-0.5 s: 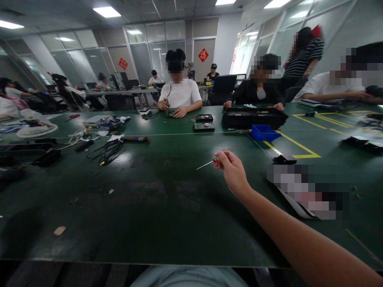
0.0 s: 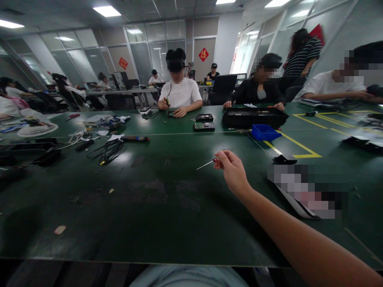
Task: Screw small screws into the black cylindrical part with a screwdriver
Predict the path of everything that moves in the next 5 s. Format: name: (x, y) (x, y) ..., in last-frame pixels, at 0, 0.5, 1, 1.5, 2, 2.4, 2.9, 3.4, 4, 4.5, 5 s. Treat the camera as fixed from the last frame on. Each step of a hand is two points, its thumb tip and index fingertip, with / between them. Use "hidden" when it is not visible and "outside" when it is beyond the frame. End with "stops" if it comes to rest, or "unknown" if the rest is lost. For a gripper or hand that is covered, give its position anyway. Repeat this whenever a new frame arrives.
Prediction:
small red-handled screwdriver: (214, 161) (213, 162) (213, 162) (213, 161) (209, 169) (206, 164) (206, 166) (206, 168) (205, 168) (205, 169) (205, 165)
black cylindrical part: hidden hidden (132, 163) (193, 178) (184, 176) stops
right hand: (219, 152)/(215, 156) (218, 152)/(214, 157) (218, 153)/(214, 158) (218, 153)/(214, 157) (209, 158)/(209, 166) (209, 160)/(205, 160) (208, 158)/(210, 169) (207, 159)/(216, 175) (205, 168)/(202, 167) (205, 166)/(201, 164) (207, 161)/(206, 162)

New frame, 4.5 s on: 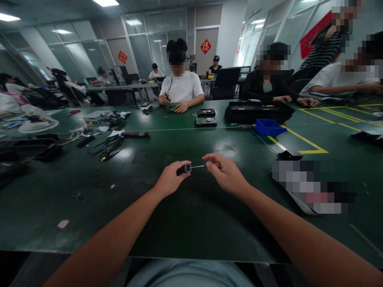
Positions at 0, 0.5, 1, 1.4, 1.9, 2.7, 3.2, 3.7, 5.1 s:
right hand: (207, 162)/(202, 160) (209, 157)/(208, 158) (214, 150)/(212, 156) (210, 155)/(212, 163) (207, 162)/(206, 162) (208, 162)/(202, 159) (209, 160)/(204, 154) (211, 160)/(206, 157) (215, 152)/(212, 157)

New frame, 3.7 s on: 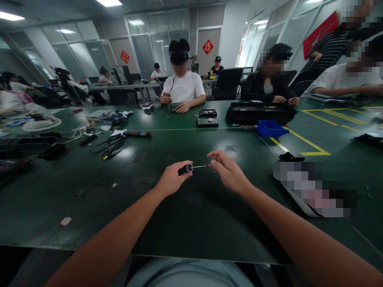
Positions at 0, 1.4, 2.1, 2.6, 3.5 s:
black cylindrical part: (186, 169) (189, 170) (183, 161) (188, 168) (167, 157)
left hand: (190, 174)/(193, 162) (193, 175)/(197, 164) (188, 164)/(188, 155) (193, 171)/(194, 168) (178, 159)/(178, 157)
right hand: (212, 160)/(207, 157) (217, 152)/(214, 158) (214, 156)/(212, 159) stops

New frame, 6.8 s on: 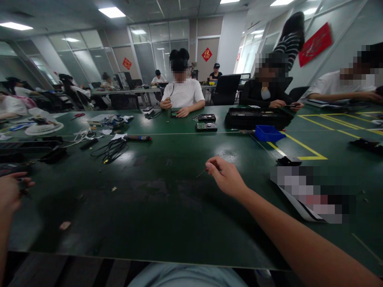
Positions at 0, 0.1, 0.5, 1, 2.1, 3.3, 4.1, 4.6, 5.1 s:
small red-handled screwdriver: (207, 169) (207, 169) (207, 169) (207, 170) (210, 165) (210, 168) (209, 163) (212, 163) (210, 165)
black cylindrical part: hidden (45, 174) (139, 156) (191, 172) (189, 171) (192, 175) (188, 170) stops
right hand: (208, 164)/(206, 167) (208, 164)/(206, 167) (208, 164)/(207, 167) (207, 166)/(206, 168) (213, 161)/(211, 160) (213, 162)/(208, 158) (213, 157)/(213, 160) (218, 154)/(216, 158) (211, 160)/(215, 166)

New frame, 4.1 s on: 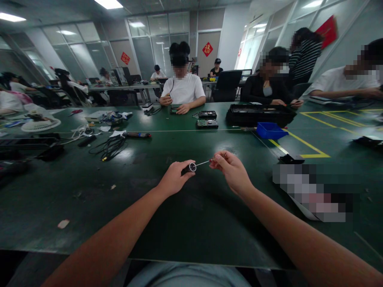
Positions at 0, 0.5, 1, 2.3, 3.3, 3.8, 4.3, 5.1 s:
right hand: (215, 155)/(215, 158) (220, 151)/(217, 156) (212, 158)/(216, 164) (216, 159)/(210, 155) (215, 158)/(210, 155) (215, 155)/(212, 157) (222, 150)/(219, 156) (218, 154)/(216, 159)

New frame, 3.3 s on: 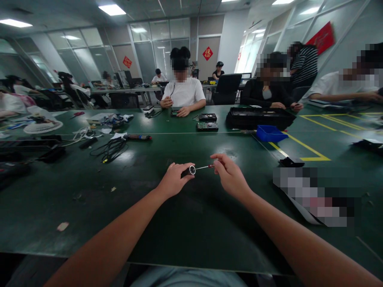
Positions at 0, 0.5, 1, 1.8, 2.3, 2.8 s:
small red-handled screwdriver: (210, 166) (210, 163) (215, 163) (215, 164) (217, 161) (218, 160)
left hand: (193, 175)/(195, 165) (194, 175)/(195, 165) (195, 177)/(198, 167) (194, 175)/(196, 167) (196, 166)/(193, 167) (201, 178)/(199, 176)
right hand: (215, 161)/(209, 158) (215, 158)/(212, 160) (222, 153)/(219, 159) (218, 157)/(216, 162) (222, 154)/(220, 158) (222, 155)/(220, 158)

